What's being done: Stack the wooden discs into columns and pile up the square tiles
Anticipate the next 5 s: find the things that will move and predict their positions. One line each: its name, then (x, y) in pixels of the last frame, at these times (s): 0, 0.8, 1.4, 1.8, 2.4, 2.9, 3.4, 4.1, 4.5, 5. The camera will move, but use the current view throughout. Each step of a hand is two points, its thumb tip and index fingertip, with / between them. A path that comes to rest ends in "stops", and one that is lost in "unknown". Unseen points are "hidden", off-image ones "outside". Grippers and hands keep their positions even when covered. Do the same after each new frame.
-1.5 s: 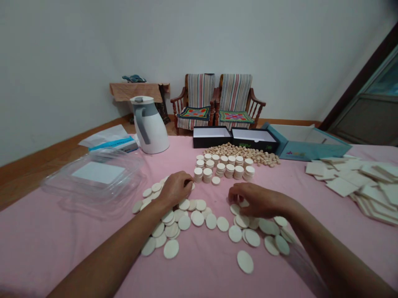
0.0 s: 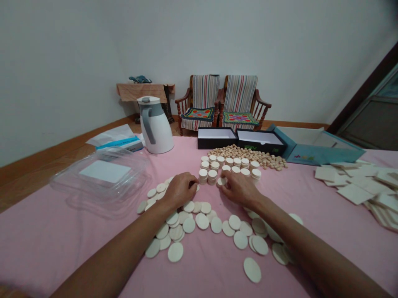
round wooden disc: (234, 222) (234, 217) (228, 190) (221, 181) stops
round wooden disc: hidden hidden hidden hidden hidden hidden hidden (245, 203) (233, 198) (228, 182)
right hand: (224, 185)/(224, 181) (241, 222)/(230, 214) (232, 196)/(229, 190) (221, 184)/(223, 181) (222, 195)/(215, 190) (224, 197)/(220, 193) (231, 189)/(229, 191) (253, 209)/(242, 204) (240, 203)/(230, 195) (230, 188)/(231, 184)

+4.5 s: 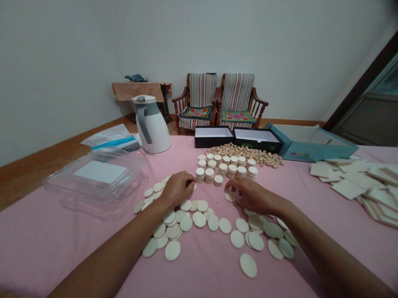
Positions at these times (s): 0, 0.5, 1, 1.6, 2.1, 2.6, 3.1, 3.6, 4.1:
round wooden disc: (230, 196) (225, 180) (218, 178) (219, 178) (219, 178) hidden hidden hidden hidden
round wooden disc: (225, 225) (225, 225) (225, 225) (225, 223) (224, 204) (221, 177) stops
round wooden disc: (203, 205) (203, 205) (203, 205) (203, 205) (203, 205) (203, 205) (203, 205) (209, 201) (216, 200)
right hand: (236, 201)/(227, 193) (227, 186)/(228, 183) (221, 180)/(224, 179) (232, 227)/(221, 218) (234, 207)/(224, 203) (220, 180)/(224, 176) (219, 188)/(218, 187) (213, 207)/(206, 202) (222, 204)/(216, 198)

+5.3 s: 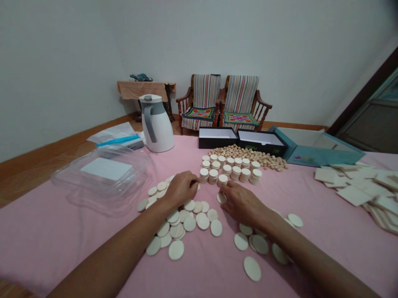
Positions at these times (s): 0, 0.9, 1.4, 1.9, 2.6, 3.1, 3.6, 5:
round wooden disc: (221, 198) (224, 176) (224, 177) (224, 177) hidden hidden hidden hidden
round wooden disc: (212, 214) (212, 214) (212, 214) (214, 213) (224, 176) stops
round wooden disc: (254, 199) (254, 199) (254, 199) (254, 199) hidden hidden hidden (245, 194)
left hand: (196, 184)/(200, 183) (195, 183)/(200, 184) (196, 184)/(200, 183) (196, 184)/(200, 183) (196, 184)/(200, 183) (196, 184)/(200, 183) (196, 183)/(200, 184) (211, 194)/(214, 197)
right hand: (227, 201)/(220, 196) (229, 181)/(224, 177) (226, 200)/(218, 200) (222, 216)/(213, 208) (227, 180)/(226, 175) (236, 184)/(233, 188) (236, 186)/(231, 188) (247, 198)/(246, 194)

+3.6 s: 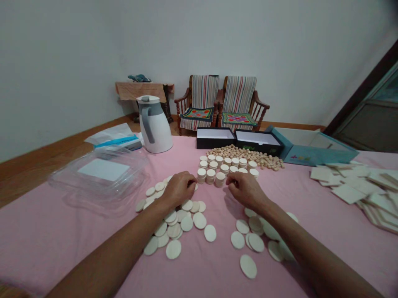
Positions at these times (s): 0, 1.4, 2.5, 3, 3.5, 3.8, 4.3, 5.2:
round wooden disc: hidden (242, 194) (232, 185) (232, 185) (232, 185) hidden hidden hidden
round wooden disc: hidden hidden (250, 211) (242, 198) (240, 192) (233, 183) (231, 184) (229, 182)
left hand: (194, 184)/(197, 184) (209, 194)/(211, 197) (204, 195)/(208, 197) stops
right hand: (234, 185)/(228, 188) (244, 197)/(244, 194) (256, 203)/(245, 198) (248, 203)/(238, 196) (245, 197)/(239, 192) (233, 186)/(235, 183) (234, 188)/(232, 181) (230, 188)/(228, 178)

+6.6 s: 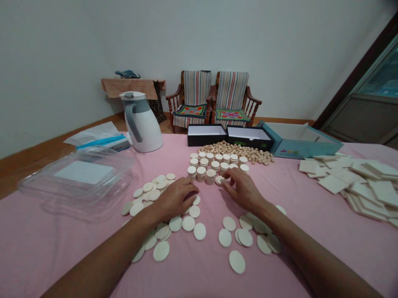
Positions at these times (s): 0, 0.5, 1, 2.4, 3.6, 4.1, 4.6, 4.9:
round wooden disc: (229, 223) (228, 223) (228, 207) (229, 194) (220, 178) (220, 178) (220, 178) hidden
round wooden disc: (225, 238) (225, 238) (225, 238) (225, 238) (225, 238) (223, 217) (225, 178) (222, 176)
right hand: (225, 185)/(222, 182) (239, 225)/(223, 220) (237, 212)/(224, 206) (232, 200)/(232, 194) (234, 214)/(222, 211) (235, 220)/(223, 214) (228, 183)/(228, 180) (223, 181)/(225, 178)

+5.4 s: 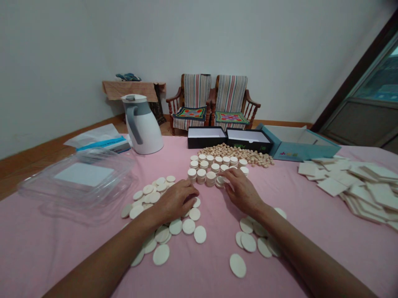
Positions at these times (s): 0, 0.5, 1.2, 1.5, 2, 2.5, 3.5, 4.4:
round wooden disc: (246, 225) (246, 225) (246, 225) (246, 225) (246, 225) (246, 225) hidden (235, 189)
right hand: (227, 184)/(219, 177) (222, 188)/(221, 177) (222, 186)/(221, 179) (224, 185)/(222, 179) (235, 198)/(230, 193) (223, 187)/(218, 181) (243, 209)/(237, 212) (236, 189)/(234, 186)

